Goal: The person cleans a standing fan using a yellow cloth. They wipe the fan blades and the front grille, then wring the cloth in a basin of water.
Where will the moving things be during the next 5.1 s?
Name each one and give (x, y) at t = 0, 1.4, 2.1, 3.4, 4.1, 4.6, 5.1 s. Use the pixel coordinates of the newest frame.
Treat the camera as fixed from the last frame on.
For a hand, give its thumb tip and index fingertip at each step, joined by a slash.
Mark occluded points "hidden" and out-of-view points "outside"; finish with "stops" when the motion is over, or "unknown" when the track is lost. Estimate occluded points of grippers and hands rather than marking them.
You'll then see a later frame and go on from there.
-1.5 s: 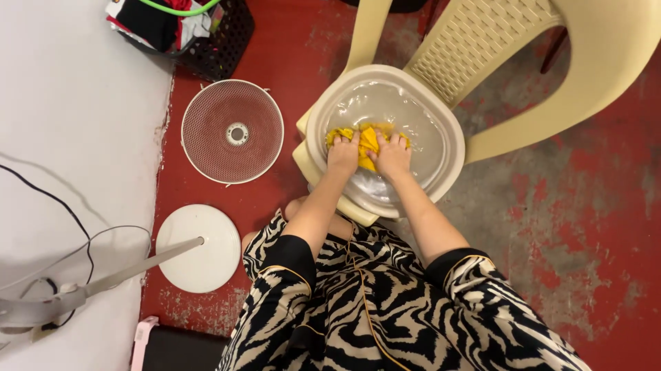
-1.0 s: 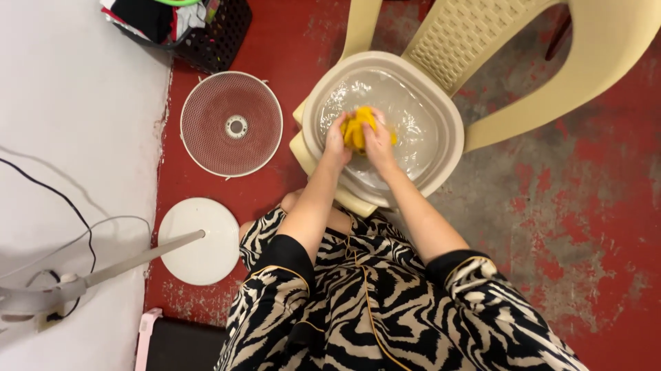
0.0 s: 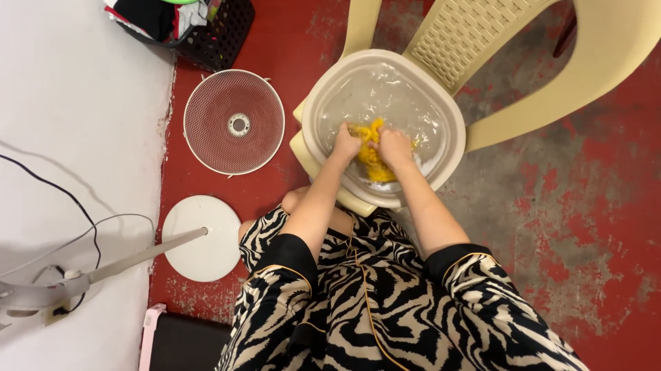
yellow cloth: (373, 149) (368, 133) (380, 137) (356, 128) (358, 126) (368, 132) (372, 126)
left hand: (369, 140)/(355, 124) (363, 111)/(373, 113) (382, 149)/(369, 119) (346, 105)/(360, 104) (338, 100)/(344, 117) (368, 138)/(355, 128) (364, 105)/(376, 109)
right hand: (368, 147)/(378, 133) (364, 114)/(370, 121) (397, 134)/(398, 110) (359, 97)/(365, 104) (380, 93)/(383, 99) (390, 129)/(393, 116) (364, 115)/(365, 113)

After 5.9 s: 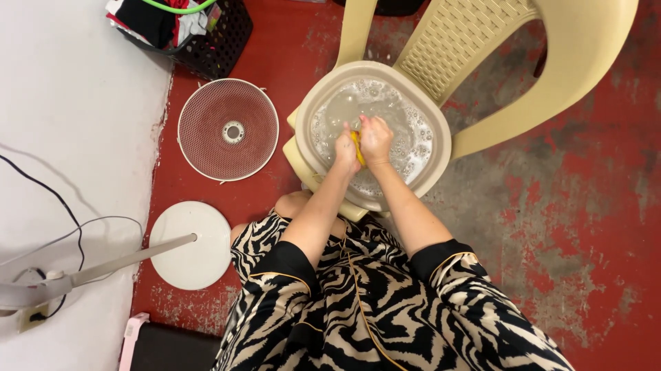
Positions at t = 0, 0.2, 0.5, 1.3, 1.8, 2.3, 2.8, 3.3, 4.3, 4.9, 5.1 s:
yellow cloth: (357, 146) (367, 144) (372, 140) (365, 137) (364, 124) (360, 122) (362, 132) (375, 134) (372, 126) (370, 139) (372, 127)
left hand: (346, 123)/(364, 126) (341, 119)/(353, 124) (362, 143)/(374, 135) (346, 117)/(363, 114) (356, 109)/(369, 108) (347, 110)/(361, 110) (349, 110)/(355, 116) (359, 128)/(362, 121) (366, 105)/(379, 110) (358, 105)/(374, 112) (357, 104)/(363, 120)
right hand: (364, 117)/(363, 122) (386, 112)/(388, 114) (373, 147)/(398, 116) (372, 134)/(384, 126) (367, 109)/(368, 110) (361, 107)/(361, 113) (389, 97)/(384, 105) (380, 131)/(375, 120) (373, 111)/(376, 118) (378, 97)/(376, 106) (385, 96)/(392, 102)

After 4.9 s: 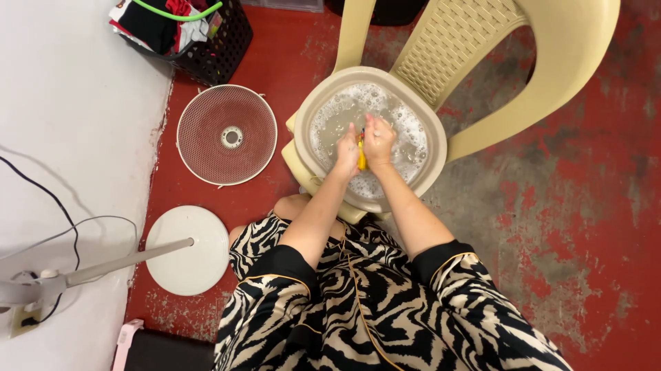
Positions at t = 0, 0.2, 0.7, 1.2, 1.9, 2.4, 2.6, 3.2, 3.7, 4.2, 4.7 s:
yellow cloth: (362, 155) (363, 143) (359, 144) (359, 125) (380, 113) (380, 112) (382, 109) (378, 122) (374, 132) (387, 133) (364, 133)
left hand: (349, 123)/(365, 129) (348, 122)/(354, 137) (370, 168)/(359, 137) (361, 128)/(367, 125) (386, 119)/(376, 89) (375, 94)/(374, 91) (375, 91)/(382, 89) (389, 105)/(388, 111) (384, 124)/(377, 130) (380, 122)/(376, 131) (368, 144)/(360, 118)
right hand: (368, 115)/(367, 123) (374, 114)/(381, 119) (372, 154)/(382, 141) (362, 104)/(369, 98) (406, 91)/(371, 100) (388, 100)/(398, 92) (387, 103)/(391, 95) (362, 132)/(364, 136) (351, 163)/(349, 164) (359, 162)/(355, 160) (376, 130)/(379, 125)

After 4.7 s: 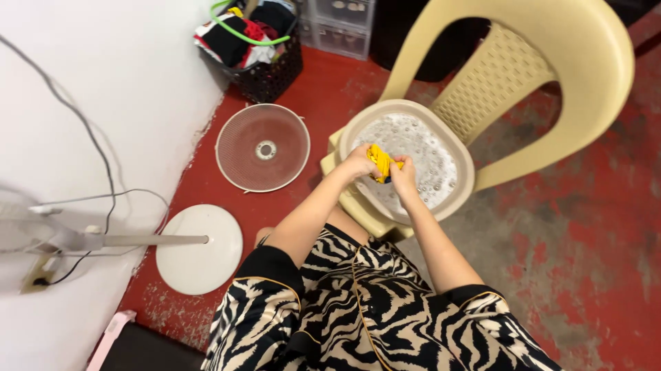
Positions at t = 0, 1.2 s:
yellow cloth: (381, 163) (181, 230)
left hand: (384, 173)/(380, 148) (177, 262)/(167, 241)
right hand: (393, 162)/(397, 158) (201, 247)/(182, 233)

